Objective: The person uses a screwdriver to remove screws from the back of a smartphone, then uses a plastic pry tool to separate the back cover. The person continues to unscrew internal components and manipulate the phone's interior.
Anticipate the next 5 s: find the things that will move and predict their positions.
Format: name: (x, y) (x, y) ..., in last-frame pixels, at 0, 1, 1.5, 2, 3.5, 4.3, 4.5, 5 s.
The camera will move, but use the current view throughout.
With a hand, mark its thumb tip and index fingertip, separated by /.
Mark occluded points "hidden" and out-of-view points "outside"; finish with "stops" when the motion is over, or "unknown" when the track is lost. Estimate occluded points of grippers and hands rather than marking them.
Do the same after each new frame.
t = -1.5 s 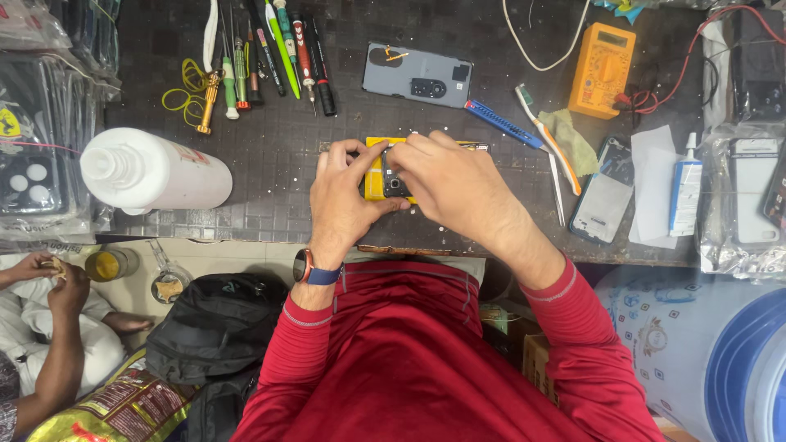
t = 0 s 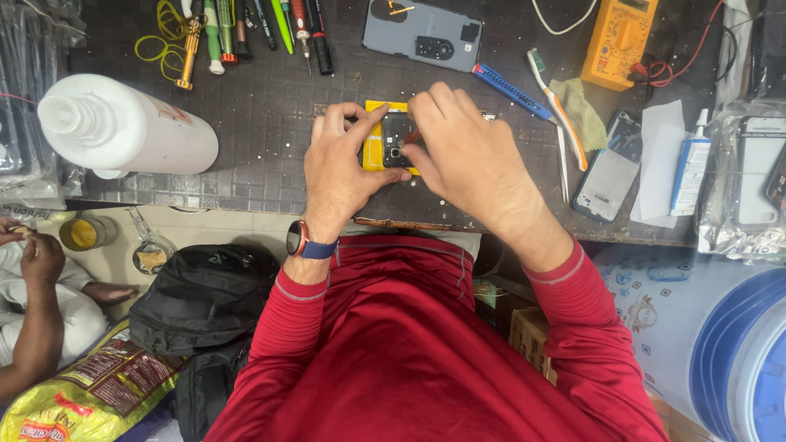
red precision screwdriver: (410, 138) (436, 125) (419, 137) hidden hidden hidden hidden hidden
left hand: (406, 182)/(385, 108) (408, 60)/(400, 50) (387, 108)/(394, 71) (396, 179)/(394, 109) stops
right hand: (412, 144)/(420, 122) (413, 138)/(457, 95) (401, 145)/(425, 113) (403, 144)/(398, 130) (412, 153)/(399, 137) (406, 145)/(400, 129) (397, 149)/(401, 126) (394, 135)/(408, 117)

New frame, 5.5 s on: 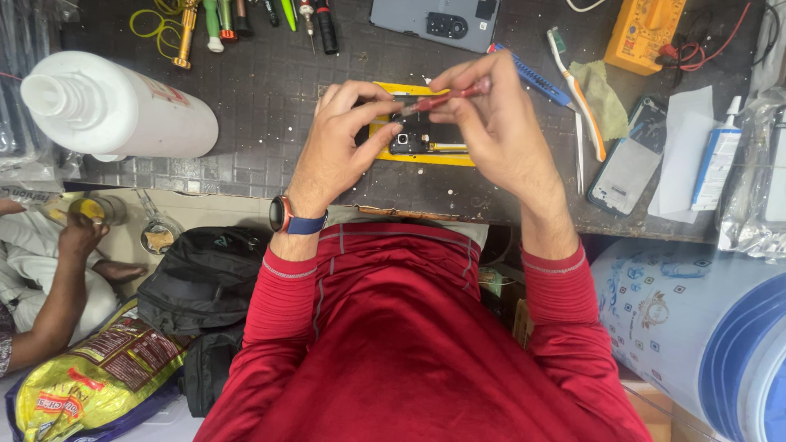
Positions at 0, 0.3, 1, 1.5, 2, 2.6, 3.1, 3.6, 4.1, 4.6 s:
red precision screwdriver: (445, 99) (475, 95) (493, 106) (460, 141) (470, 141) (478, 143) (466, 152) hidden hidden hidden
right hand: (453, 94)/(458, 78) (488, 88)/(503, 65) (471, 108)/(531, 78) (436, 152)/(486, 112) (446, 148)/(501, 110) (458, 147)/(512, 117) (441, 151)/(480, 130) (428, 149)/(443, 142) (438, 151)/(445, 135) (444, 146)/(443, 134)

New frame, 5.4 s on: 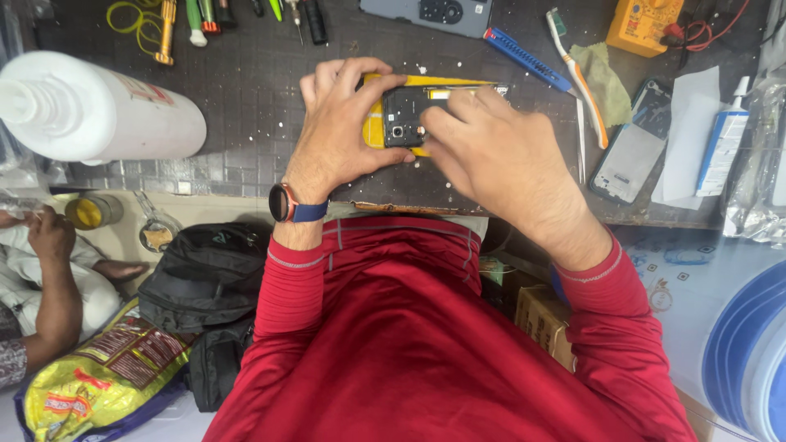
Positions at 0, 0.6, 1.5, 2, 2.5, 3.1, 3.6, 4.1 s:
red precision screwdriver: hidden hidden hidden hidden (436, 137) (461, 121) (503, 101) (439, 124)
left hand: (408, 166)/(402, 82) (408, 167)/(401, 81) (404, 168)/(398, 82) (405, 168)/(398, 82) (405, 168)/(399, 82) (411, 153)/(406, 96) (409, 53)/(414, 47) (419, 14)/outside
right hand: (440, 148)/(438, 128) (448, 151)/(438, 131) (445, 159)/(432, 133) (444, 158)/(442, 135) (444, 148)/(449, 121) (469, 124)/(469, 112) (509, 97)/(548, 64) (414, 138)/(458, 96)

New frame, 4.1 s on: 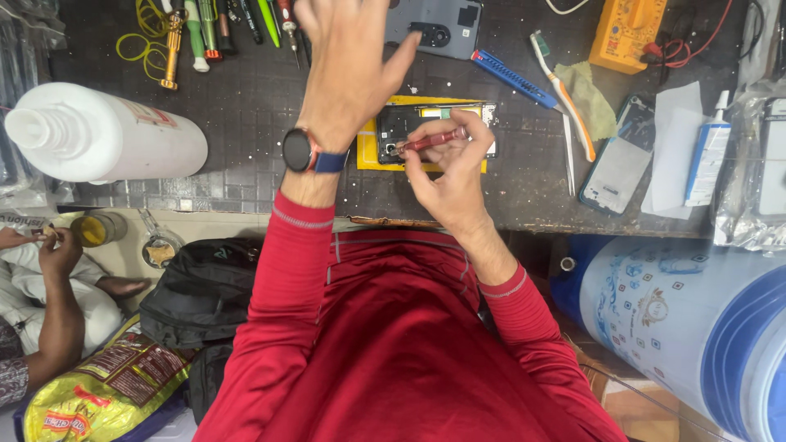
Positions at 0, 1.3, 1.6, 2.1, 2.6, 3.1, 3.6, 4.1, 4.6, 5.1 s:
red precision screwdriver: (432, 140) hidden hidden hidden hidden hidden hidden hidden (391, 151) (394, 147)
left hand: (411, 37)/outside (386, 174)/(382, 104) stops
right hand: (409, 154)/(450, 113) (389, 165)/(386, 146) (389, 167)/(384, 147) (397, 167)/(381, 134) (397, 168)/(386, 142) (386, 163)/(387, 129) (386, 160)/(385, 136) (391, 160)/(384, 136) (398, 160)/(392, 136) (396, 157)/(402, 127)

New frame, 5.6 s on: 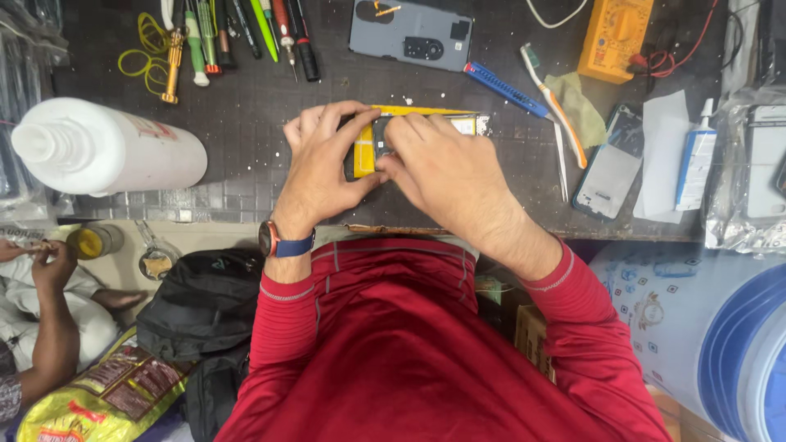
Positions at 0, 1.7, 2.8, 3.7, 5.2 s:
red precision screwdriver: hidden (483, 147) hidden hidden (437, 118)
left hand: (384, 183)/(375, 114) (374, 61)/(382, 28) (371, 172)/(375, 122) (372, 172)/(376, 121) (389, 156)/(379, 130)
right hand: (386, 165)/(397, 137) (465, 149)/(518, 119) (385, 144)/(398, 122) (386, 144)/(395, 120) (445, 119)/(450, 105)

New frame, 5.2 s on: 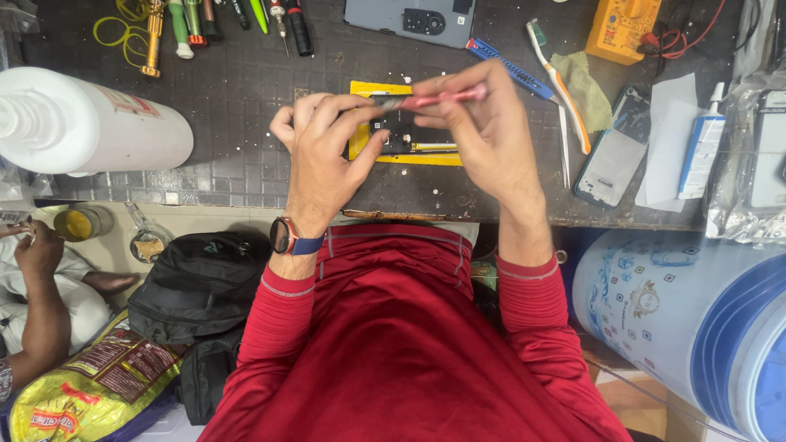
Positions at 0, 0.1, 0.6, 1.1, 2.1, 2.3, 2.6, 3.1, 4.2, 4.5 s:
red precision screwdriver: (436, 98) (448, 86) (426, 75) (391, 86) (384, 81) (382, 79) (414, 69) (520, 91) (459, 95) (471, 94)
opened smartphone with exposed internals: (425, 129) (425, 129) (425, 129) (425, 129) (425, 129) (425, 129) (425, 129) (425, 129) (431, 130) (443, 119)
left hand: (386, 138)/(376, 110) (390, 142)/(370, 99) (404, 168)/(370, 94) (404, 165)/(370, 94) (404, 166)/(370, 95) (405, 166)/(371, 93) (401, 157)/(367, 92) (401, 167)/(372, 94) (388, 170)/(375, 98) (392, 161)/(368, 69)
right hand: (445, 99)/(451, 85) (456, 82)/(469, 64) (403, 90)/(451, 36) (379, 97)/(393, 59) (378, 82)/(382, 63) (386, 85)/(379, 71) (431, 66)/(435, 52) (505, 93)/(557, 57) (447, 158)/(466, 97) (443, 157)/(473, 89)

